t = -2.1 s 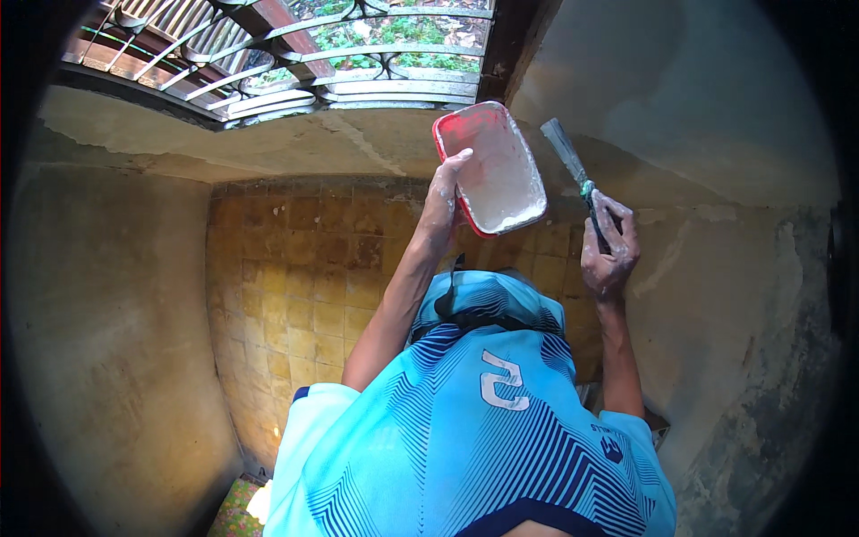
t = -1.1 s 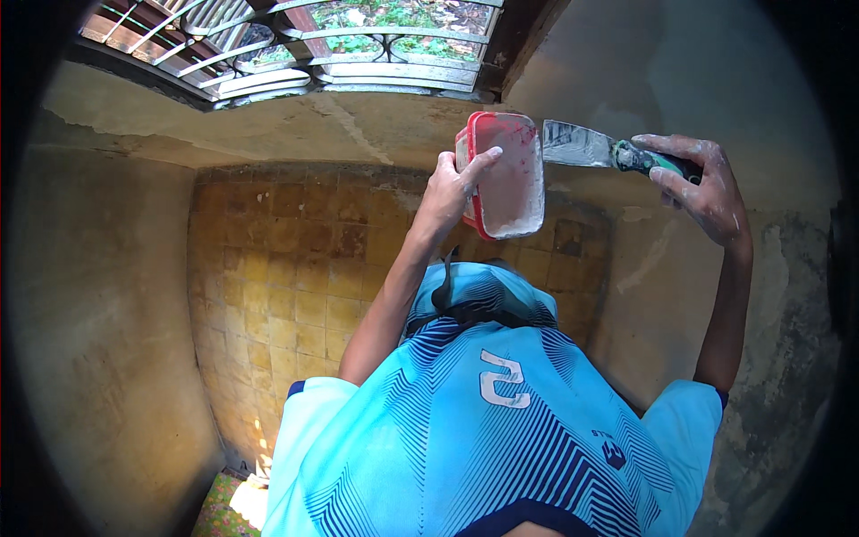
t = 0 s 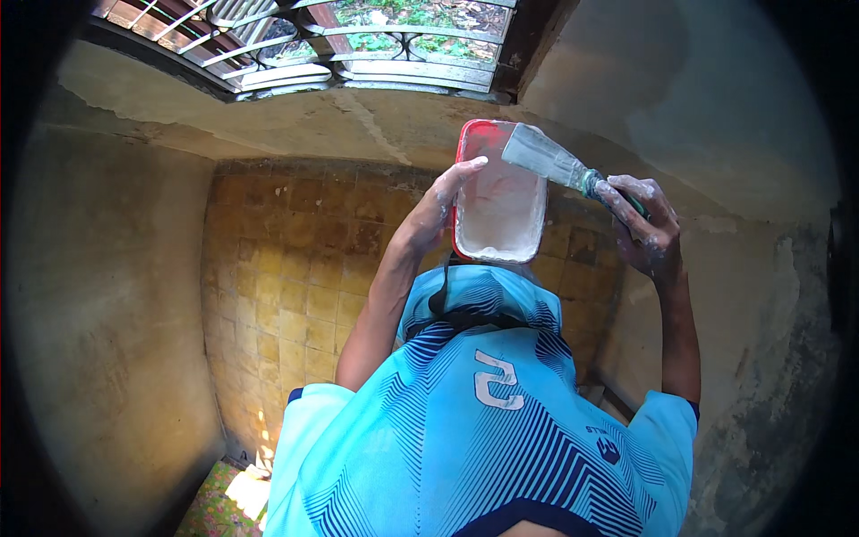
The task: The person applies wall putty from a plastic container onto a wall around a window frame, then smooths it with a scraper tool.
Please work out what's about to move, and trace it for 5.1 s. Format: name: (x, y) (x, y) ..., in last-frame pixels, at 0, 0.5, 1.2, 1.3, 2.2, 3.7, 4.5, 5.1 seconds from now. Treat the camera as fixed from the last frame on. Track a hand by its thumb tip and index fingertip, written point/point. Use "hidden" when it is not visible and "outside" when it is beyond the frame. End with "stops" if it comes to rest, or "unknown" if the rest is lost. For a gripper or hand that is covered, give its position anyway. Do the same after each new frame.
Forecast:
red plastic putty container: (499, 192) (513, 201) (563, 214) (565, 216) (555, 173) (549, 195) (514, 176) (494, 143)
putty scraper with green and black handle: (580, 177) (610, 160) (647, 186) (643, 202) (650, 221) (587, 173) (608, 169) (656, 69)
left hand: (473, 162)/(494, 168) (492, 176)/(503, 182) (558, 191)/(545, 184) (562, 193)/(547, 187) (563, 176)/(522, 166) (556, 173)/(520, 191) (493, 163)/(503, 169) (472, 124)/(487, 129)
right hand: (624, 209)/(604, 187) (644, 195)/(628, 168) (671, 208)/(657, 191) (672, 213)/(655, 200) (680, 221)/(671, 215) (590, 158)/(575, 156) (646, 190)/(624, 172) (678, 117)/(657, 63)

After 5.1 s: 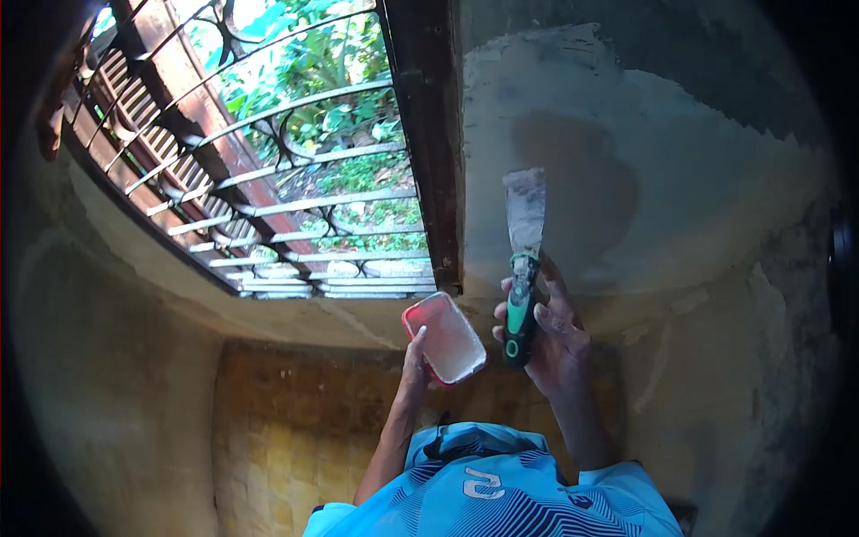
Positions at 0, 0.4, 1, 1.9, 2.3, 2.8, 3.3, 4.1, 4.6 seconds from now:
red plastic putty container: (444, 338) (408, 338) (400, 335) (408, 294) (426, 299) (455, 307) (464, 314) (464, 325) (459, 324)
putty scraper with green and black handle: (523, 266) (491, 160) (427, 125) (443, 333) (500, 373) (537, 367) (542, 368) (538, 373) (541, 388)
left hand: (421, 329)/(439, 325) (388, 328)/(406, 328) (378, 324)/(396, 323) (383, 285)/(401, 286) (399, 290)/(420, 288) (430, 299)/(445, 291) (440, 309)/(453, 301) (435, 316)/(468, 302) (436, 323)/(449, 308)
right hand: (542, 306)/(531, 251) (461, 186)/(518, 142) (367, 138)/(475, 108) (467, 370)/(447, 320) (507, 400)/(500, 366) (549, 374)/(535, 374) (551, 391)/(546, 359) (539, 392)/(542, 363) (563, 389)/(541, 387)

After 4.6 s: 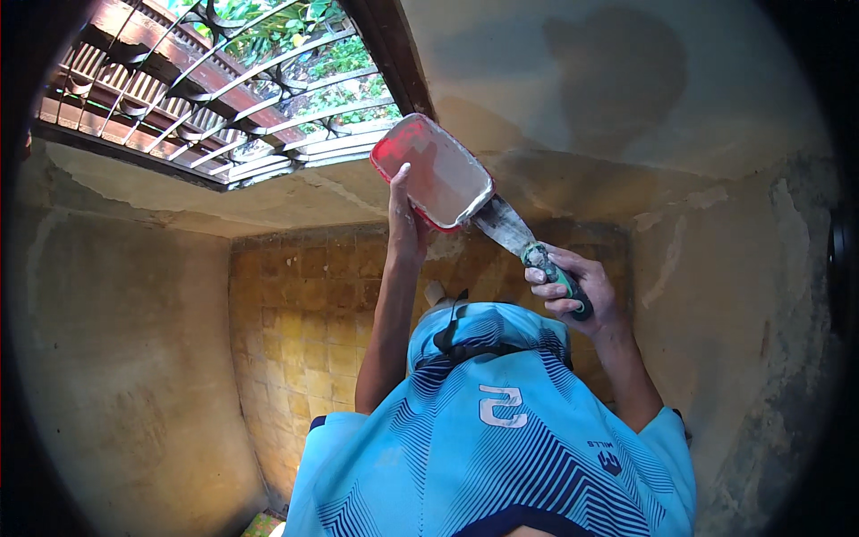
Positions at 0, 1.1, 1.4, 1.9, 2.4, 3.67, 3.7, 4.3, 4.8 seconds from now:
red plastic putty container: (432, 172) (439, 153) (419, 173) (386, 191) (345, 194) (341, 201) (339, 201) (332, 205) (325, 210)
putty scraper with green and black handle: (530, 251) (508, 207) (572, 251) outside outside (287, 5) (289, 4) (309, 4) (315, 18)
left hand: (399, 168)/(423, 157) (401, 138)/(442, 137) (383, 162)/(414, 148) (356, 181)/(385, 176) (318, 189)/(346, 183) (314, 192)/(341, 188) (313, 192)/(341, 188) (303, 197)/(330, 191) (298, 204)/(322, 200)
right hand: (556, 255)/(530, 250) (519, 243)/(509, 206) (568, 254)/(571, 233) outside (272, 7)/outside (268, 10)/outside (254, 23)/outside (273, 15)/outside (278, 29)/outside

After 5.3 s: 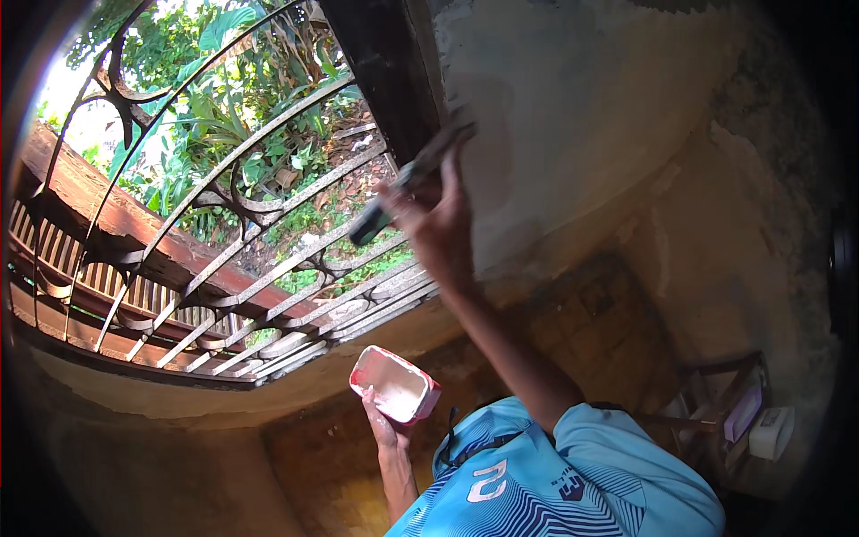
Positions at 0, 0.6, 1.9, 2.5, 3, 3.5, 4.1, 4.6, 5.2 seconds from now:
red plastic putty container: (395, 384) (407, 370) (435, 355) (431, 354) (430, 353) (424, 353) stops
putty scraper with green and black handle: (409, 177) (515, 110) (524, 103) (537, 87) (556, 70) (429, 120) (380, 139) (431, 111) (466, 95)
left hand: (369, 389)/(384, 374) (379, 373)/(395, 357) (410, 358)/(421, 342) (406, 358)/(416, 343) (404, 356)/(415, 340) (399, 357)/(410, 340) stops
right hand: (383, 182)/(457, 140) (501, 105)/(530, 88) (512, 96)/(551, 75) (523, 77)/(538, 64) (549, 52)/(551, 51) (399, 135)/(442, 89) (335, 181)/(433, 71) (399, 125)/(465, 76) (439, 91)/(480, 62)

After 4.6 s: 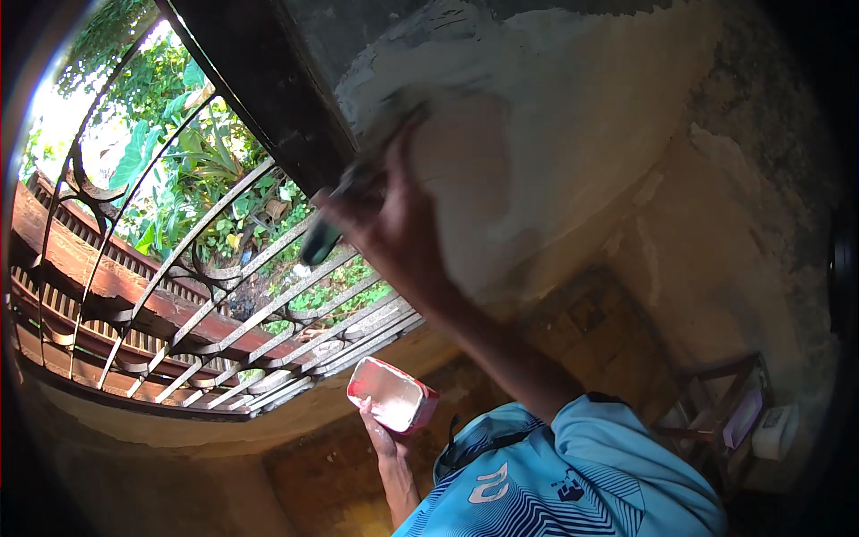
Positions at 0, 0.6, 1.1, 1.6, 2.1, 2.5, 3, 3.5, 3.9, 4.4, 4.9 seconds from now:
red plastic putty container: (392, 395) (392, 390) (391, 372) (403, 360) (443, 341) (459, 356) (442, 351) (428, 350) stops
putty scraper with green and black handle: (358, 180) (396, 154) (450, 336) (493, 386) (490, 368) (488, 355) (488, 316) (526, 325) (525, 332) (522, 346) (527, 359)
left hand: (366, 401)/(380, 384) (367, 395)/(380, 379) (367, 377)/(380, 361) (376, 366)/(398, 357) (443, 339)/(430, 357) (477, 351)/(452, 361) (426, 355)/(436, 359) (401, 358)/(425, 341) (402, 353)/(422, 340) (407, 353)/(418, 354) (413, 353)/(424, 356)
right hand: (323, 204)/(397, 133) (361, 161)/(415, 113) (465, 337)/(424, 334) (520, 402)/(484, 377) (497, 356)/(498, 351) (499, 361)/(490, 358) (490, 315)/(488, 329) (531, 321)/(509, 318) (530, 328)/(508, 324) (524, 341)/(509, 332) (534, 355)/(509, 352)

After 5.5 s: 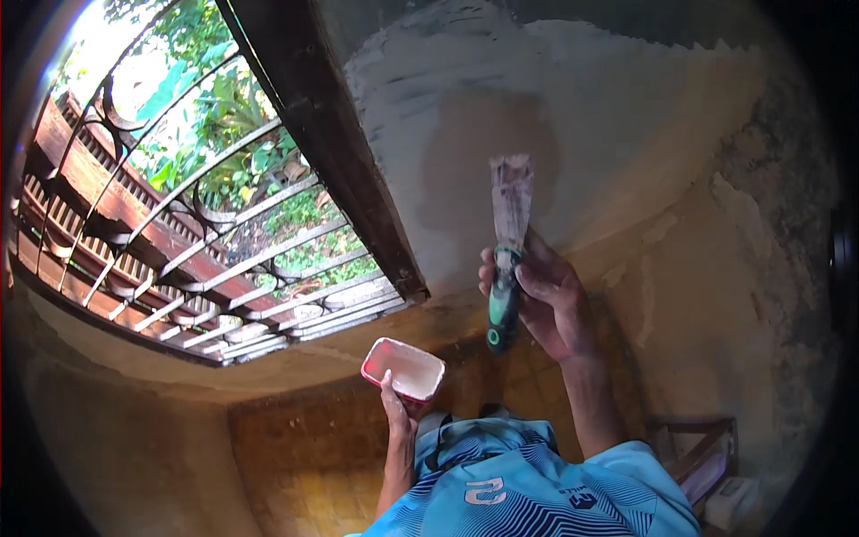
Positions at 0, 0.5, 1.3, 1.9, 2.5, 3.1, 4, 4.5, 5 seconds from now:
red plastic putty container: (404, 371) (371, 367) (358, 360) (353, 362) (349, 353) (351, 331) (341, 338) stops
putty scraper with green and black handle: (507, 252) (420, 142) (356, 176) (324, 168) (380, 313) (399, 377) (465, 362) (474, 114) (411, 150)
left hand: (386, 373)/(401, 367) (354, 368)/(368, 365) (341, 360)/(355, 353) (336, 363)/(348, 355) (324, 347)/(345, 334) (325, 328)/(352, 325) (316, 333)/(339, 324) (319, 342)/(343, 334) (314, 342)/(335, 334)
right hand: (519, 264)/(501, 226) (403, 134)/(442, 107) (341, 173)/(390, 136) (310, 168)/(364, 134) (391, 329)/(379, 295) (426, 408)/(394, 381) (464, 380)/(466, 348) (466, 101)/(504, 81) (401, 125)/(450, 103)

